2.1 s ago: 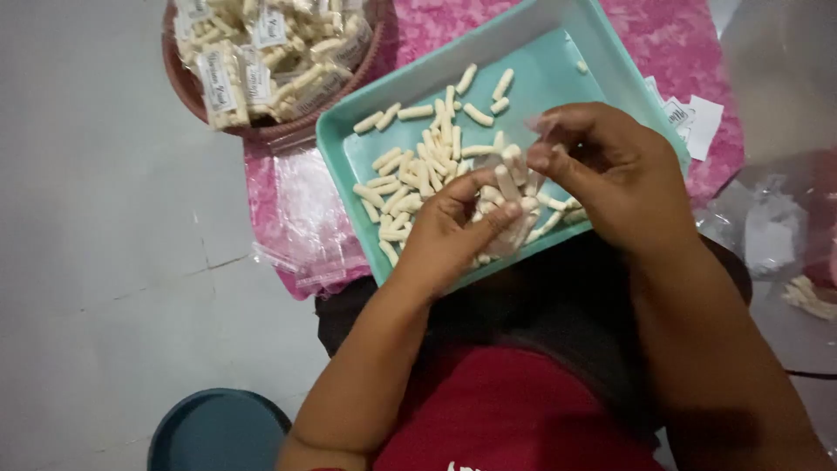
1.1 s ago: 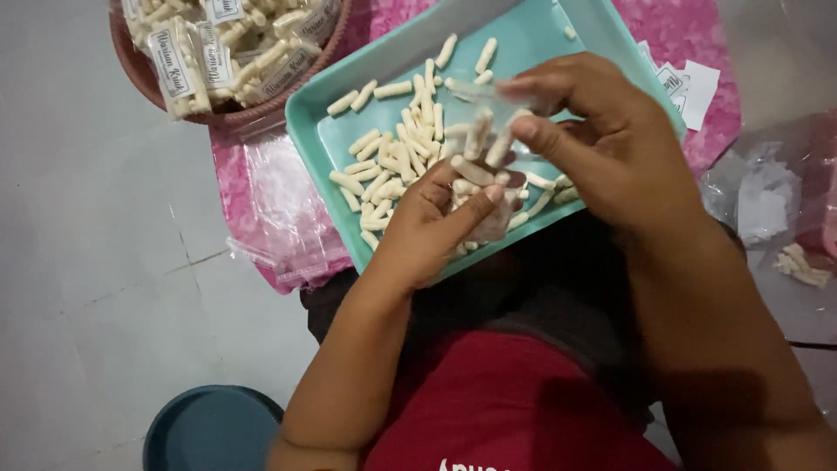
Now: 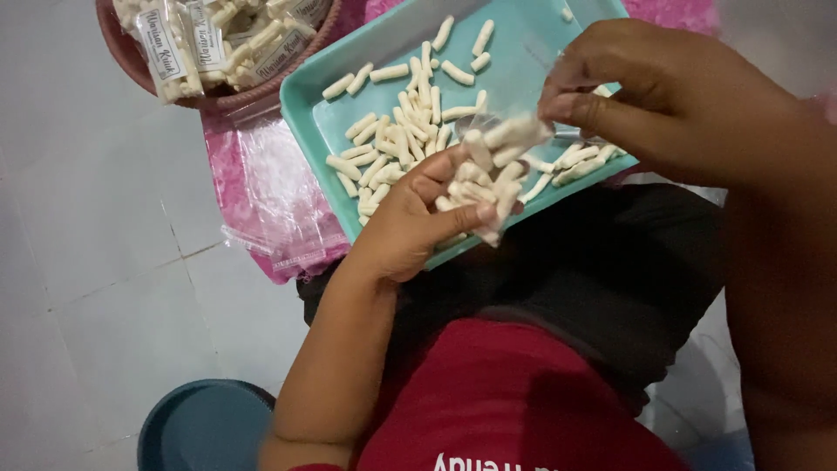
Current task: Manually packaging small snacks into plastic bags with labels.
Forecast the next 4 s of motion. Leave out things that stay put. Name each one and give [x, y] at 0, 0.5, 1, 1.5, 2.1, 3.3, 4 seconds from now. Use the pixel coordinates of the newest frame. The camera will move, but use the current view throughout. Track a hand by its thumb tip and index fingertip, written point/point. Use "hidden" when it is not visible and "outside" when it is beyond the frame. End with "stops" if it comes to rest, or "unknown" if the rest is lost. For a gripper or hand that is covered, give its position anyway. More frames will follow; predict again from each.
clear plastic bag filled with snack sticks: [497, 173] [497, 190] [496, 198] [467, 162] [409, 146] [374, 158] [375, 156]
white printed paper label: hidden hidden hidden hidden hidden [674, 58] [689, 26]
left hand: [490, 218]/[495, 151] [490, 221]/[497, 162] [495, 228]/[503, 168] [443, 187]/[442, 139] [371, 190]/[377, 175] [341, 185]/[364, 167] [344, 187]/[365, 173]
right hand: [556, 117]/[550, 110] [551, 167]/[542, 125] [524, 176]/[493, 170] [557, 128]/[518, 76] [643, 82]/[664, 54] [729, 83]/[734, 68] [688, 37]/outside

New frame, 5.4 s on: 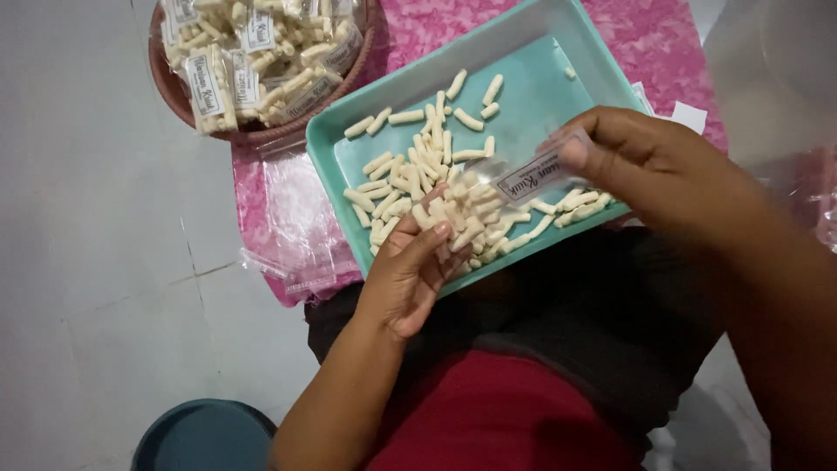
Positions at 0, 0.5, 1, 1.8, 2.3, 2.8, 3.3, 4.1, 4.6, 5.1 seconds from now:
clear plastic bag filled with snack sticks: [473, 207] [484, 215] [479, 213] [483, 214] [485, 221] [485, 225] [490, 234] [495, 201] [493, 193] [485, 215]
white printed paper label: [536, 174] [532, 190] [515, 199] [494, 217] [487, 228] [487, 232] [487, 239] [501, 216] [495, 217] [488, 227]
left hand: [446, 226]/[444, 188] [465, 229]/[459, 188] [467, 226]/[463, 185] [475, 239]/[466, 186] [484, 239]/[473, 195] [477, 242]/[466, 195] [483, 252]/[486, 211] [479, 228]/[474, 210] [492, 230]/[478, 202] [475, 192]/[477, 183]
right hand: [559, 148]/[548, 167] [544, 199]/[538, 194] [540, 194]/[539, 184] [533, 201]/[536, 187] [525, 216]/[525, 207] [530, 226]/[522, 214] [531, 228]/[520, 214] [507, 231]/[512, 185] [513, 225]/[514, 195] [512, 226]/[514, 189]

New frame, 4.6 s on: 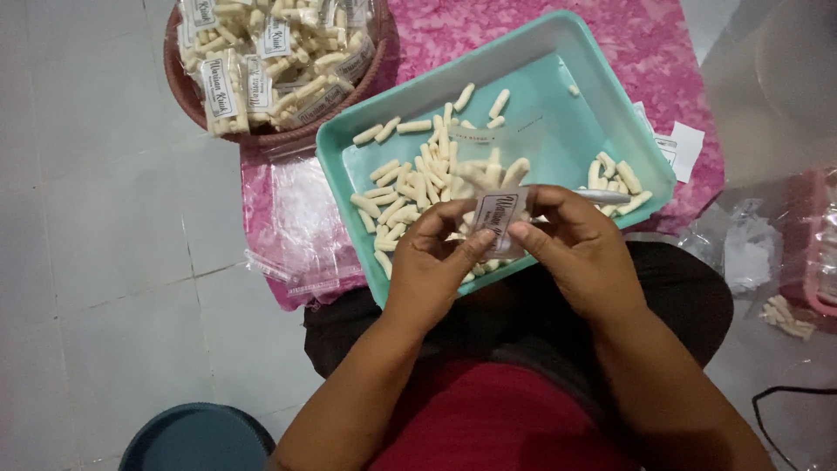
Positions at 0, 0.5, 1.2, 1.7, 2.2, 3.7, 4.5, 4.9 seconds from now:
clear plastic bag filled with snack sticks: [494, 196] [486, 217] [488, 229] [492, 239] [499, 232] [488, 230] [487, 212] [492, 223]
white printed paper label: [496, 220] [489, 228] [491, 241] [491, 250] [498, 243] [486, 243] [485, 227] [489, 229]
left hand: [492, 233]/[479, 205] [478, 193]/[480, 185] [479, 201]/[490, 197] [471, 204]/[490, 200] [475, 205]/[481, 205] [480, 229]/[473, 203] [497, 238]/[458, 187] [503, 236]/[502, 195]
right hand: [513, 228]/[514, 199] [511, 229]/[515, 194] [512, 204]/[514, 182] [504, 202]/[513, 183] [517, 202]/[531, 168] [505, 237]/[514, 199] [498, 246]/[510, 209] [500, 245]/[511, 216]

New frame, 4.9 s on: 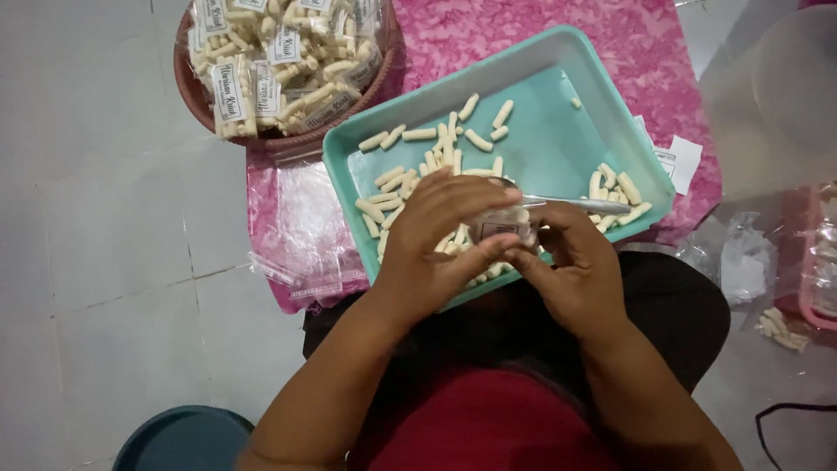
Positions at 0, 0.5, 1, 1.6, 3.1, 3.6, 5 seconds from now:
clear plastic bag filled with snack sticks: [502, 228] [503, 219] [343, 152] [299, 74] [296, 82] stops
white printed paper label: [500, 233] [509, 220] [348, 158] [298, 65] [290, 69] stops
empty clear plastic bag: hidden hidden hidden hidden [294, 237] [444, 229] [434, 259]
left hand: [515, 240]/[516, 199] [499, 223]/[487, 176] [351, 177]/[300, 130] [286, 42]/[288, 30] [275, 231]/[277, 229] [449, 265]/[438, 249] [483, 289]/[472, 269]
right hand: [509, 250]/[521, 221] [513, 241]/[543, 196] [550, 241]/[559, 215] [594, 257]/[602, 239] [522, 319]/[518, 301] [504, 290]/[496, 285] [506, 282]/[515, 256]

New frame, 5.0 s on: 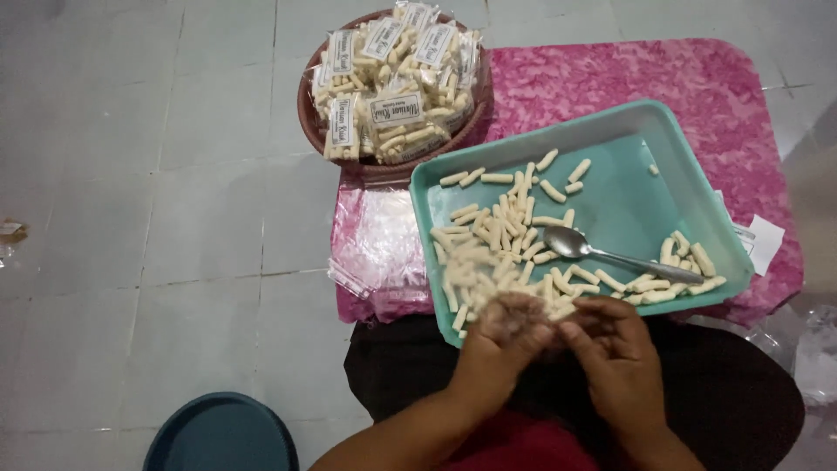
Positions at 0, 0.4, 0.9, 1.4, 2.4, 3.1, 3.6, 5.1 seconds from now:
empty clear plastic bag: [497, 294] [486, 286] [497, 292] [507, 297] [507, 302] [506, 311] [510, 295] [508, 295]
left hand: [544, 330]/[533, 310] [509, 301]/[500, 322] [532, 311]/[515, 325] [537, 309]/[528, 321] [532, 303]/[517, 319] [471, 261]/[497, 240] [497, 253]/[490, 227] [481, 260]/[494, 239]
right hand: [566, 329]/[578, 305] [590, 332]/[602, 313] [549, 328]/[550, 309] [560, 331]/[580, 320] [551, 331]/[539, 322] [544, 348]/[532, 315] [584, 338]/[551, 328] [529, 338]/[523, 298]

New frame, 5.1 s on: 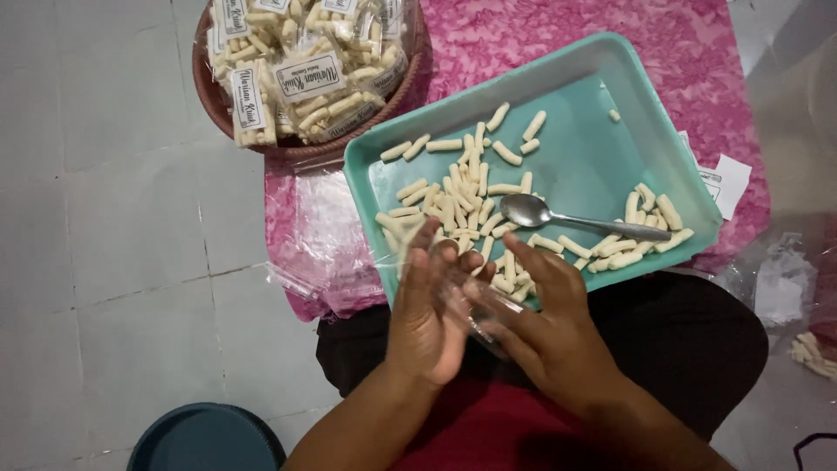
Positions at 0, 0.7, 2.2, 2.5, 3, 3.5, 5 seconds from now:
empty clear plastic bag: [458, 285] [316, 269] [343, 273] [342, 273] [353, 279] [373, 278] [457, 202]
metal spoon: [575, 221] [560, 219] [563, 216] [625, 115] [751, 199] [642, 243] [531, 228]
left hand: [419, 255]/[436, 222] [258, 248]/[284, 221] [308, 243]/[325, 219] [307, 247]/[320, 228] [293, 253]/[314, 224] [330, 240]/[347, 218] [419, 185]/[448, 177]
right hand: [486, 327]/[473, 287] [609, 239]/[599, 218] [593, 230]/[579, 220] [681, 123]/[669, 108] [813, 261]/[790, 242] [708, 241]/[701, 225] [650, 372]/[586, 312]

